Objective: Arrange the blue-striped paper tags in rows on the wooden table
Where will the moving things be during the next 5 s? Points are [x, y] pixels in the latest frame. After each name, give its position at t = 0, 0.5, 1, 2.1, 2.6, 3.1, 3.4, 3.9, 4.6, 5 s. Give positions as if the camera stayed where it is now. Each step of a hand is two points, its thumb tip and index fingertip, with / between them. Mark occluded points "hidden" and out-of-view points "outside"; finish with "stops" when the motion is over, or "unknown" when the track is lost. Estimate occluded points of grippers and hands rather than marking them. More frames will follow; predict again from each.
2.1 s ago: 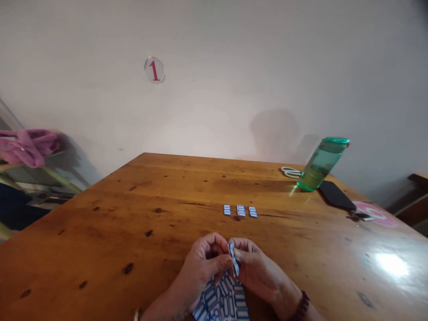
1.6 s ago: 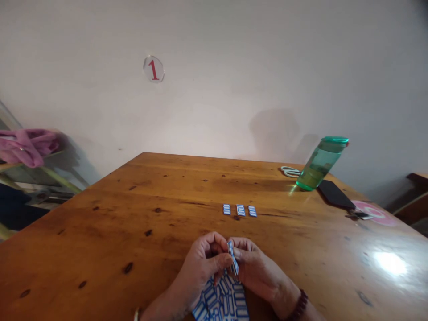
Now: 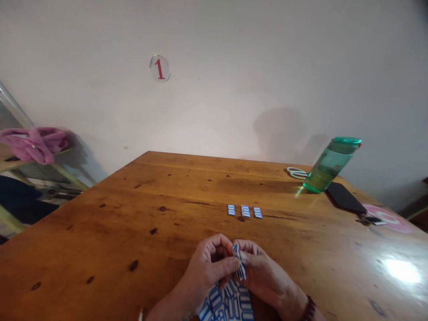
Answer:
small stack of blue-striped paper tags: [239, 261] [240, 262] [240, 264] [243, 266] [230, 244] [231, 243] [233, 244] [232, 242] [232, 242] [228, 237]
left hand: [244, 260]/[233, 258] [245, 261]/[233, 258] [245, 261]/[233, 260] [247, 267]/[234, 262] [230, 244]/[225, 253] [232, 244]/[226, 252] [233, 245]/[227, 253] [232, 243]/[226, 254] [235, 246]/[229, 254] [232, 240]/[230, 250]
right hand: [238, 255]/[234, 258] [237, 255]/[234, 258] [239, 256]/[235, 259] [240, 259]/[237, 261] [230, 242]/[232, 245] [231, 241]/[229, 245] [232, 241]/[231, 246] [232, 241]/[231, 243] [230, 243]/[231, 247] [231, 244]/[229, 243]

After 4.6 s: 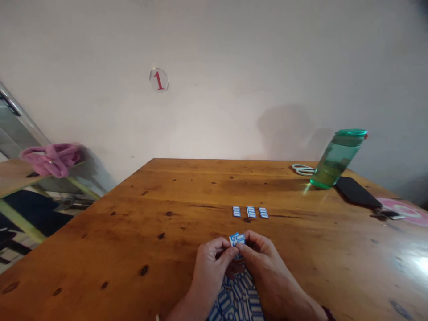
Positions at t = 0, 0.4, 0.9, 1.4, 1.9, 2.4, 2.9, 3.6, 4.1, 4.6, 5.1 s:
left hand: [241, 248]/[236, 256] [237, 241]/[236, 252] [220, 248]/[219, 225] [228, 277]/[225, 238] [230, 280]/[225, 240] [224, 283]/[231, 236] [230, 272]/[222, 235] [234, 280]/[226, 238] [227, 258]/[230, 231] [228, 247]/[235, 253] [230, 247]/[235, 253]
right hand: [236, 245]/[237, 249] [236, 245]/[234, 245] [240, 243]/[237, 247] [240, 246]/[235, 251] [239, 245]/[233, 249] [240, 247]/[235, 249] [242, 246]/[236, 248] [241, 245]/[237, 249] [242, 246]/[236, 249] [251, 250]/[241, 239] [260, 267]/[242, 250]

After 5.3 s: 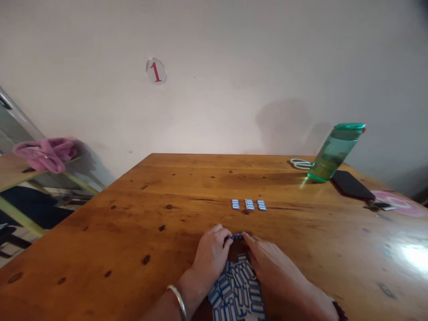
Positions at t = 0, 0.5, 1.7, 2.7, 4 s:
small stack of blue-striped paper tags: [237, 236] [238, 235] [234, 227] [230, 215] [229, 216]
left hand: [229, 238]/[234, 243] [230, 237]/[233, 244] [235, 232]/[233, 236] [216, 222]/[221, 220] [207, 215]/[212, 213]
right hand: [255, 252]/[239, 242] [247, 240]/[238, 226] [237, 229]/[238, 233] [230, 204]/[232, 200] outside/[223, 314]

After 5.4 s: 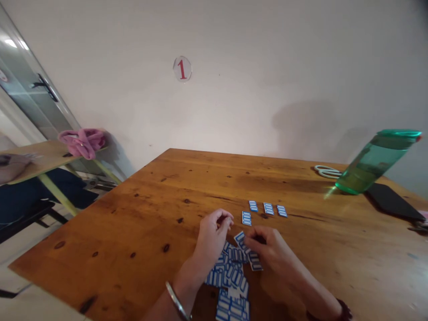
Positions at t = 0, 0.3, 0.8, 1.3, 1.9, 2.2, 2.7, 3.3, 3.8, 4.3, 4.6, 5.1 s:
blue-striped paper tag: [241, 240] [248, 233] [231, 221] [233, 223] [245, 236] [247, 236] [251, 239] [250, 238] [249, 238] [242, 229] [241, 228] [239, 226]
blue-striped paper tag: [255, 260] [255, 260] [254, 260] [254, 246] [251, 238] [252, 239] [253, 240] [252, 240] [252, 225] [247, 232] stops
left hand: [230, 219]/[234, 222] [247, 225]/[245, 233] [234, 217]/[231, 217] [237, 222]/[234, 220] [251, 230]/[249, 236] [255, 232]/[255, 237] [258, 233]/[257, 240] [256, 233]/[257, 239] [254, 232]/[252, 235] [244, 229]/[245, 228] [244, 228]/[244, 227] [249, 231]/[245, 233]
right hand: [243, 240]/[247, 249] [248, 227]/[249, 239] [259, 253]/[254, 249] [256, 240]/[257, 245] [253, 230]/[258, 237] [253, 229]/[259, 236] [252, 230]/[257, 238] [253, 230]/[259, 239] [257, 223]/[263, 233] [245, 237]/[250, 245] [246, 239]/[250, 246] [249, 230]/[256, 242]

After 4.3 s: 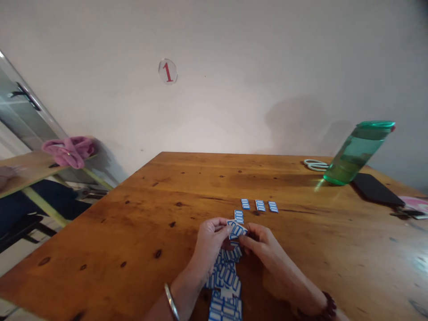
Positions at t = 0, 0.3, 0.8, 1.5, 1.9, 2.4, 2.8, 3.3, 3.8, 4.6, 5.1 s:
blue-striped paper tag: [233, 228] [232, 228] [230, 226] [227, 224] [225, 228] [228, 224] [228, 224] [235, 233] [239, 235] [239, 237] [224, 220]
blue-striped paper tag: [238, 231] [237, 231] [239, 229] [249, 217] [243, 224] [240, 227] [241, 229] [238, 235] [241, 236] [240, 238] hidden
left hand: [235, 228]/[236, 227] [235, 227]/[235, 227] [240, 230]/[236, 232] [231, 229]/[230, 228] [227, 232]/[233, 231] [237, 226]/[236, 224] [233, 225]/[234, 223] [236, 229]/[239, 231] [246, 230]/[247, 232] [245, 229]/[244, 234] [228, 217]/[226, 218]
right hand: [236, 236]/[241, 244] [237, 238]/[241, 245] [239, 228]/[247, 241] [251, 219]/[254, 228] [243, 224]/[245, 229] [241, 228]/[243, 230] [243, 225]/[244, 230] [241, 231]/[243, 239] [242, 228]/[248, 235] [241, 230]/[248, 236] [241, 231]/[241, 236]

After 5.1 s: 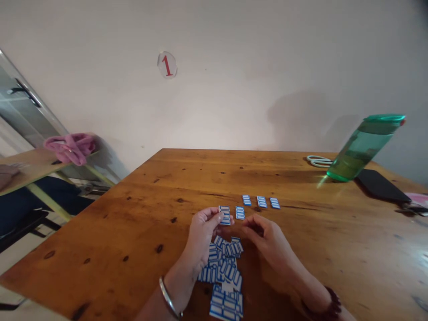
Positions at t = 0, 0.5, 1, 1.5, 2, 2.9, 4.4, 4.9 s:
blue-striped paper tag: [225, 216] [224, 215] [222, 214] [222, 215] [222, 215] [225, 217] [242, 230] [222, 212]
blue-striped paper tag: hidden hidden hidden hidden [234, 252] [235, 237] [243, 230] [224, 213]
left hand: [228, 213]/[227, 214] [226, 211]/[226, 212] [225, 210]/[224, 213] [224, 212]/[224, 213] [224, 211]/[224, 212] [228, 214]/[228, 215] [248, 225]/[243, 226] [223, 210]/[224, 209]
right hand: [242, 227]/[242, 231] [239, 249]/[235, 248] [239, 252]/[236, 251] [238, 256]/[232, 253] [234, 251]/[227, 253] [236, 232]/[242, 239] [245, 223]/[248, 231] [240, 240]/[236, 242]

